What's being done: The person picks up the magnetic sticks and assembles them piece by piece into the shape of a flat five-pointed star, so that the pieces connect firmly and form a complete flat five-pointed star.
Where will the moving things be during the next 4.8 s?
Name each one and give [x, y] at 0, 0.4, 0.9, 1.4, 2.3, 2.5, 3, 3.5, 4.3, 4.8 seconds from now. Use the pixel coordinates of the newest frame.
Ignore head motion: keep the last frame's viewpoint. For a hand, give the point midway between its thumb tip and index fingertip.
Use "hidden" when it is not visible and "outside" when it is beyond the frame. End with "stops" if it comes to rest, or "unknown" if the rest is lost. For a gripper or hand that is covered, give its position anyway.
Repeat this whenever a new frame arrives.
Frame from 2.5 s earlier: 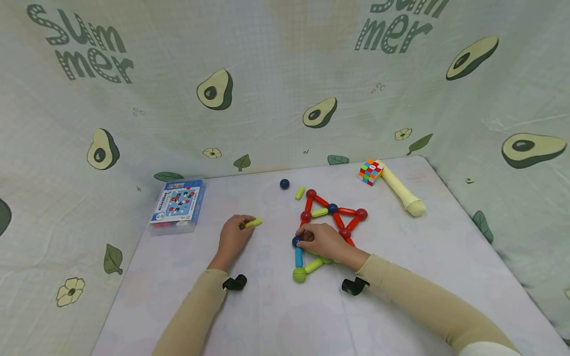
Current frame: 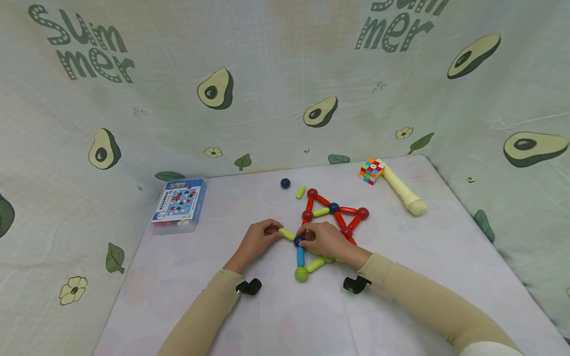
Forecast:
lime green magnetic stick: [301, 192] [301, 192] [301, 192] [302, 191] [292, 206] [291, 211] [296, 217] stops
left hand: [284, 233] [285, 221] [293, 203] [300, 195] [291, 209] [289, 213] [295, 219] [294, 221] [294, 220] [285, 213]
right hand: [300, 244] [302, 243] [302, 242] [302, 242] [303, 243] [303, 242] [303, 242] [303, 242] [308, 231] [311, 215]

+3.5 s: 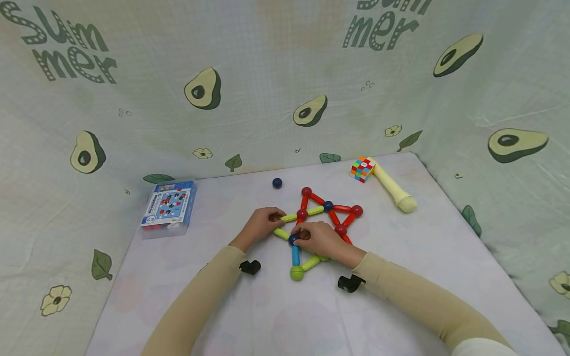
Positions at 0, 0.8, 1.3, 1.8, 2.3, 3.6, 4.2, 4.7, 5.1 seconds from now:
dark blue magnetic ball: [277, 183] [277, 183] [277, 183] [277, 183] [277, 183] [270, 214] [275, 221] stops
left hand: [286, 221] [285, 220] [276, 214] [270, 198] [275, 184] [274, 215] [276, 222] stops
right hand: [295, 242] [300, 231] [303, 214] [302, 215] [300, 215] [301, 215] [301, 215] [297, 227] [292, 243]

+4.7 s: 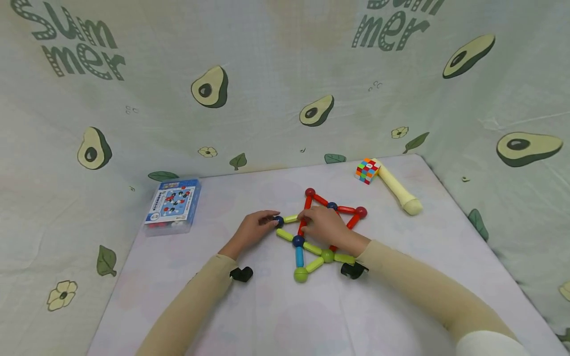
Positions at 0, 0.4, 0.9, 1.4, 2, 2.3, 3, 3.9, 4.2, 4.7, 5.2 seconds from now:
lime green magnetic stick: [285, 235] [285, 235] [285, 235] [285, 235] [282, 230] [271, 226] [258, 221] [262, 224] [260, 221] stops
lime green magnetic stick: [291, 219] [291, 219] [291, 219] [291, 219] [287, 218] [276, 214] [265, 210] stops
dark blue magnetic ball: [279, 222] [279, 222] [279, 221] [279, 222] [273, 220] [263, 216] [251, 212] [253, 218] [251, 215] stops
magnetic stick-and-ball star assembly: [324, 231] [324, 231] [324, 231] [324, 231] [317, 231] [303, 228] [291, 223] [292, 225] [291, 224] stops
left hand: [280, 220] [279, 221] [279, 221] [280, 221] [275, 220] [263, 216] [261, 227] [274, 233] [271, 231] stops
right hand: [302, 227] [296, 244] [297, 245] [297, 245] [303, 240] [309, 232] [316, 226] [312, 226] [314, 226] [327, 213] [326, 210]

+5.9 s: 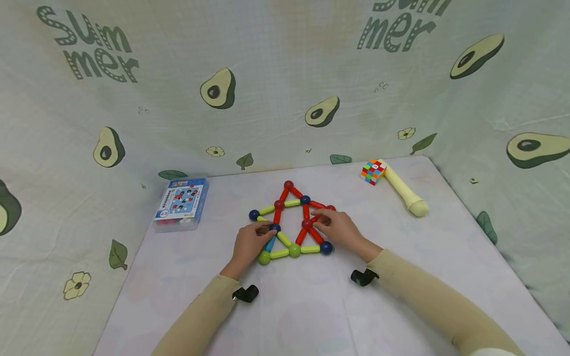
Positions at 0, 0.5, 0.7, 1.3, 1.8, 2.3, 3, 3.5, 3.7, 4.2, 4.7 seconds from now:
left hand: [275, 231] [276, 230] [276, 229] [281, 205] [282, 205] [279, 206] [274, 230] stops
right hand: [315, 222] [308, 226] [309, 226] [309, 203] [306, 200] [308, 201] [317, 221] [307, 227] stops

